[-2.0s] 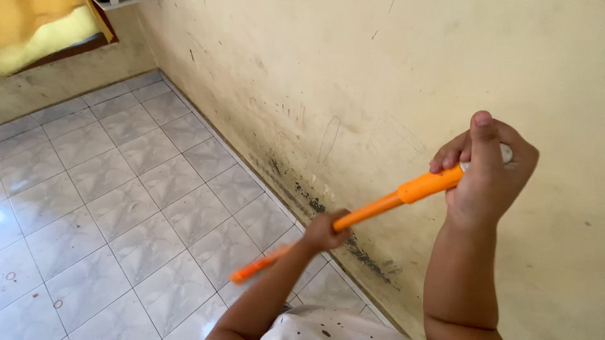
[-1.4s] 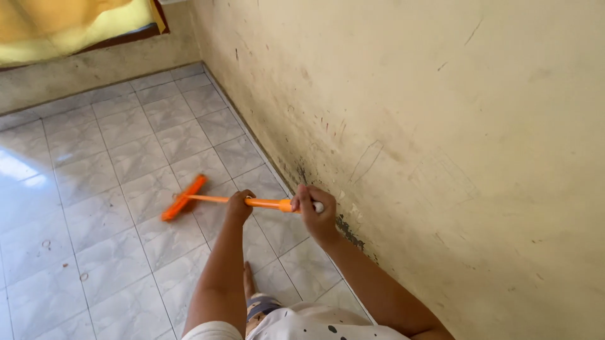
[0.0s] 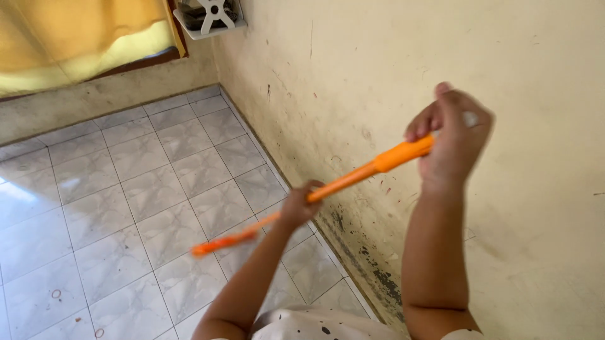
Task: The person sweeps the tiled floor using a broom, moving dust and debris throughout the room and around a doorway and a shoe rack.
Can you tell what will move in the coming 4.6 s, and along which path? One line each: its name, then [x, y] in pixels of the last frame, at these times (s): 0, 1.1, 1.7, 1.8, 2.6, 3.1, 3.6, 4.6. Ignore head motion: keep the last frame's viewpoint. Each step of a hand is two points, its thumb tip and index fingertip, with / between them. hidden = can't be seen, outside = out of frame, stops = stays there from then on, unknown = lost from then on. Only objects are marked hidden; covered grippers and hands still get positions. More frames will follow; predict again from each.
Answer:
orange broom: [317, 195] [267, 243] [255, 245] [226, 262] outside outside outside outside
left hand: [319, 202]/[321, 188] [267, 244]/[259, 233] [239, 244]/[227, 226] [228, 231]/[221, 218] outside [145, 334]/[144, 325] outside outside
right hand: [443, 82]/[441, 121] [327, 81]/[335, 112] [271, 193]/[286, 203] [269, 258]/[277, 256] outside outside outside outside

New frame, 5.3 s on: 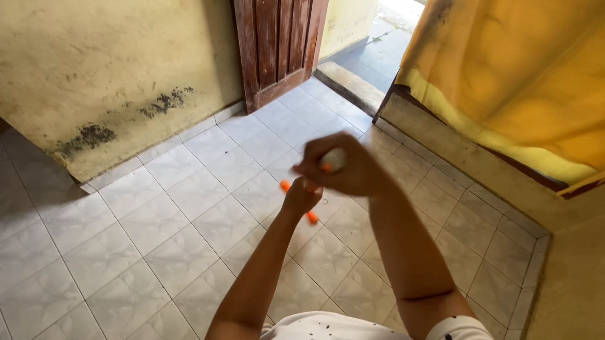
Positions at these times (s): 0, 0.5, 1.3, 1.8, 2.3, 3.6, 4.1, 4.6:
orange broom: [308, 187] [228, 210] [231, 139] [241, 130] [246, 92] [164, 112] [200, 73] [169, 50]
left hand: [316, 191]/[323, 187] [240, 218]/[245, 207] [243, 156]/[239, 159] [248, 147]/[255, 142] [253, 119]/[260, 121] [174, 144]/[191, 145] [217, 99]/[227, 99] [192, 84]/[192, 87]
right hand: [303, 169]/[315, 171] [252, 136]/[260, 151] [251, 32]/[267, 60] [236, 63]/[247, 82] outside/[272, 21] [188, 30]/[195, 46] [177, 27]/[185, 33] outside

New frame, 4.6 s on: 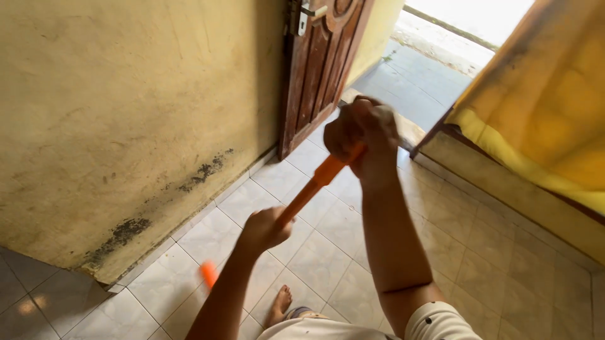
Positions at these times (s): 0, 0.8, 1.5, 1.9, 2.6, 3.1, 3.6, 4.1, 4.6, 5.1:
orange broom: [284, 218] [280, 126] [269, 147] [282, 117] [273, 124] [311, 139] [306, 169] [336, 194] [325, 205] [346, 234]
left hand: [284, 224]/[283, 224] [298, 151]/[303, 151] [274, 164]/[277, 172] [297, 121]/[297, 119] [294, 143]/[293, 143] [324, 166]/[332, 161] [320, 190]/[327, 184] [349, 214]/[356, 212] [338, 225]/[340, 221] [349, 258]/[362, 263]
right hand: [350, 121]/[347, 147] [275, 134]/[285, 137] [292, 65]/[299, 87] [257, 73]/[269, 85] [275, 68]/[276, 89] [343, 78]/[340, 86] [321, 126]/[311, 141] [381, 182]/[372, 181] [343, 187]/[329, 199] [388, 278]/[375, 274]

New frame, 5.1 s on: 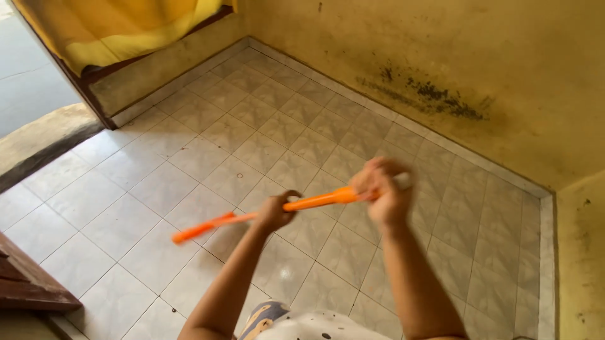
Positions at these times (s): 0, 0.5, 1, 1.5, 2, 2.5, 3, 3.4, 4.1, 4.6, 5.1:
orange broom: [290, 207] [333, 195] [296, 156] [400, 118] [305, 118] [423, 92] [331, 103] [383, 91] [355, 101] [408, 72] [402, 83]
left hand: [293, 211]/[298, 200] [331, 203]/[335, 198] [287, 166]/[289, 158] [394, 141]/[399, 137] [297, 130]/[300, 125] [413, 122]/[418, 125] [319, 124]/[322, 121] [374, 108]/[374, 106] [342, 115]/[340, 115] [394, 92]/[389, 90] [384, 103]/[384, 101]
right hand: [375, 167]/[370, 178] [396, 157]/[399, 175] [364, 142]/[365, 154] [476, 28]/[471, 46] [358, 100]/[357, 104] outside/[476, 12] [375, 76]/[373, 80] [463, 26]/[460, 39] [401, 67]/[398, 72] outside/[486, 13] [460, 29]/[456, 44]

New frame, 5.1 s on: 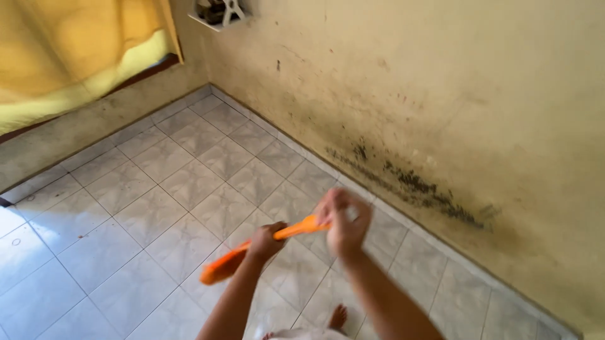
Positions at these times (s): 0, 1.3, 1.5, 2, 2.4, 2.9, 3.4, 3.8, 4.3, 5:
orange broom: [280, 234] [279, 201] [310, 184] [364, 174] [311, 146] [391, 114] [318, 104] [334, 79] [363, 62] [339, 28]
left hand: [285, 233]/[286, 228] [274, 215]/[272, 197] [303, 197]/[296, 180] [351, 192]/[352, 185] [304, 162]/[298, 152] [379, 146]/[381, 140] [303, 129]/[304, 124] [324, 103]/[319, 100] [350, 94]/[348, 93] [330, 57]/[327, 60]
right hand: [333, 197]/[329, 216] [330, 186]/[332, 200] [397, 135]/[394, 156] [437, 100]/[427, 103] [359, 126]/[357, 140] outside/[463, 16] [385, 49]/[383, 62] [404, 19]/[405, 30] outside outside

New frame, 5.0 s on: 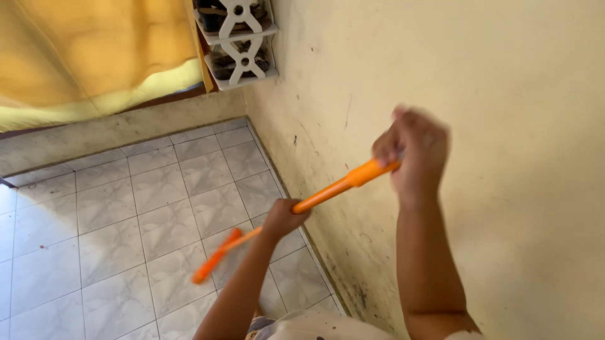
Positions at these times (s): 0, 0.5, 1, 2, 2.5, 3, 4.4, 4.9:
orange broom: [301, 207] [253, 148] [217, 120] [157, 91] [192, 42] [156, 44] [141, 18] [163, 32]
left hand: [307, 211]/[304, 210] [266, 162]/[268, 161] [228, 134]/[229, 132] [170, 117]/[171, 113] [215, 71]/[217, 74] [175, 74]/[175, 73] [167, 51]/[167, 49] [187, 41]/[186, 38]
right hand: [399, 114]/[400, 140] [246, 67]/[258, 95] [268, 43]/[269, 60] [175, 25]/[177, 36] outside outside outside outside

